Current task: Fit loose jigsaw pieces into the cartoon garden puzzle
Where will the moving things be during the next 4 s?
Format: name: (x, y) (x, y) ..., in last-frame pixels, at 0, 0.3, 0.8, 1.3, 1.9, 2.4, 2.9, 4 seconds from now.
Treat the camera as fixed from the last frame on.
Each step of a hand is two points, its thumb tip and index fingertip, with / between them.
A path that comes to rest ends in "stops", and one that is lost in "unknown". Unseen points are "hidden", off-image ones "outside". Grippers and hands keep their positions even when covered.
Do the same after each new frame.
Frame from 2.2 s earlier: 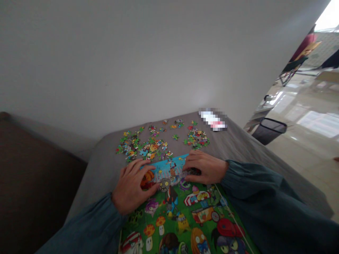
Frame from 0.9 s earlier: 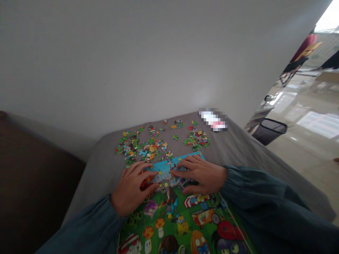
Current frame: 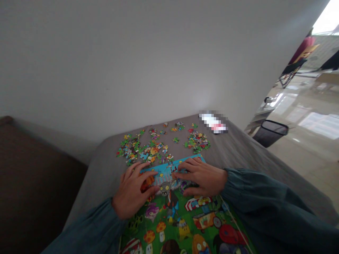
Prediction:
yellow and white multicolored jigsaw piece: (169, 158) (169, 158) (169, 158) (176, 159) (185, 161) (187, 155) (187, 162) (178, 181)
blue and yellow multicolored jigsaw piece: hidden hidden hidden hidden hidden (165, 148) (175, 160) (169, 181)
left hand: (158, 186)/(157, 174) (157, 184)/(156, 170) (156, 160)/(159, 152) (169, 158)/(170, 156) (173, 156)/(170, 153) (167, 152)/(167, 145) (178, 158)/(172, 155) (177, 184)/(174, 173)
right hand: (184, 198)/(172, 177) (183, 191)/(173, 175) (189, 162)/(184, 159) (192, 156)/(188, 156) (192, 162)/(188, 157) (192, 154)/(187, 150) (193, 159)/(187, 156) (183, 179)/(177, 174)

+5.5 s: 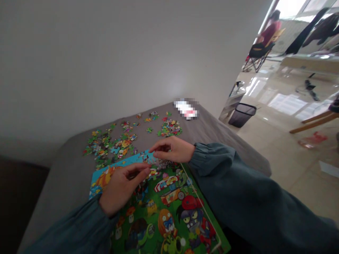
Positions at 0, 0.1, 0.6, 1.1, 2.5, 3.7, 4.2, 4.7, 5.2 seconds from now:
yellow and white multicolored jigsaw piece: (154, 171) (160, 174) (168, 178) (175, 182) (175, 180) (173, 181) (174, 180) (172, 181) (172, 181)
blue and yellow multicolored jigsaw piece: (150, 173) (156, 176) (163, 179) (170, 182) (168, 181) (167, 183) (168, 182) (167, 182) (163, 184)
left hand: (153, 170)/(152, 170) (160, 173)/(159, 173) (171, 178)/(171, 177) (161, 201)/(171, 188) (161, 199)/(169, 186) (159, 201)/(167, 189) (158, 201)/(168, 188) (156, 201)/(166, 187) (113, 181)/(118, 169)
right hand: (154, 155)/(148, 154) (156, 151)/(151, 151) (159, 151)/(153, 151) (172, 180)/(168, 172) (171, 178)/(168, 171) (171, 177)/(167, 171) (171, 177)/(167, 171) (167, 173)/(166, 167) (166, 142)/(162, 139)

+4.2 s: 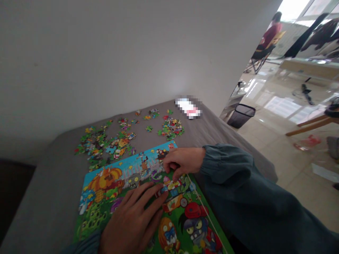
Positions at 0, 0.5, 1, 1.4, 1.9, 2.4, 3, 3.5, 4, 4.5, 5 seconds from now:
green jigsaw piece: hidden hidden hidden hidden hidden (155, 133) (160, 133) (166, 152) (167, 185) (170, 207) (172, 197)
left hand: (159, 209)/(169, 194) (156, 209)/(168, 193) (107, 187)/(114, 172) (107, 188)/(114, 174) (111, 189)/(117, 177) (113, 190)/(120, 178) (110, 188)/(116, 176) (112, 189)/(120, 177) (150, 216)/(164, 202) (161, 227)/(174, 218) (157, 227)/(171, 217)
right hand: (173, 181)/(168, 174) (169, 177)/(167, 170) (168, 142)/(163, 139) (167, 156)/(158, 138) (161, 167)/(154, 156) (160, 169)/(152, 156) (163, 137)/(161, 130) (167, 153)/(164, 147) (170, 186)/(169, 184) (174, 219)/(174, 205) (174, 201)/(170, 196)

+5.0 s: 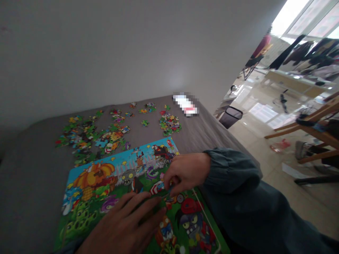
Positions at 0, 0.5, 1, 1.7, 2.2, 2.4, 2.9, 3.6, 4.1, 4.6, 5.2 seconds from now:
orange and green jigsaw piece: hidden hidden hidden hidden hidden hidden (138, 112) (133, 113) (149, 161) (146, 214) (103, 239)
left hand: (153, 225)/(169, 214) (144, 222)/(161, 211) (146, 220)/(159, 214) unknown
right hand: (172, 198)/(167, 193) (171, 194)/(164, 189) (170, 195)/(161, 187) (177, 122)/(173, 119) (168, 124)/(167, 120) (169, 123)/(168, 123) (164, 122)/(162, 119) (137, 119)/(132, 116) (149, 161)/(148, 150) (146, 224)/(151, 209) (107, 246)/(99, 241)

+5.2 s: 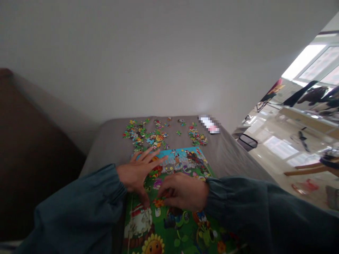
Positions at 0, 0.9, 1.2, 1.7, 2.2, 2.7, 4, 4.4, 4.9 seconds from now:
green jigsaw piece with orange patch: hidden hidden hidden (156, 143) (180, 187) (176, 194) (171, 190) stops
left hand: (150, 207)/(166, 157) (147, 205)/(162, 156) (142, 142)/(144, 136) (159, 144)/(157, 142) (180, 184)/(180, 187) (179, 195)/(174, 196) (172, 196)/(165, 187) (168, 192)/(163, 188) (171, 188)/(166, 182)
right hand: (164, 205)/(158, 202) (164, 212)/(157, 199) (193, 136)/(188, 134) (195, 142)/(190, 141) (197, 142)/(191, 141) (196, 144)/(190, 143) (187, 200)/(172, 185) (191, 210)/(172, 194) (190, 214)/(174, 198)

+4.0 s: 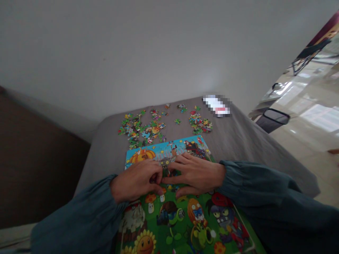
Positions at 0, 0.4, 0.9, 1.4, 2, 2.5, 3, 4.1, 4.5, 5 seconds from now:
red and white striped jigsaw piece: (150, 140) (150, 140) (150, 140) (150, 140) (150, 140) (150, 140) (151, 139) (207, 176) (203, 177) (202, 174)
left hand: (165, 193)/(157, 184) (161, 189)/(155, 185) (162, 187)/(157, 179) (160, 186)/(157, 177) (153, 159)/(149, 158) (131, 138)/(133, 136) (151, 141)/(148, 139) (196, 174)/(192, 173) (193, 174)/(188, 173) (192, 172)/(186, 170)
right hand: (177, 200)/(162, 184) (179, 212)/(161, 194) (178, 216)/(164, 197) (175, 215)/(165, 194) (174, 226)/(165, 197) (182, 161)/(173, 156) (189, 141)/(184, 142) (195, 134)/(190, 135) (195, 136)/(190, 137) (195, 137)/(190, 138)

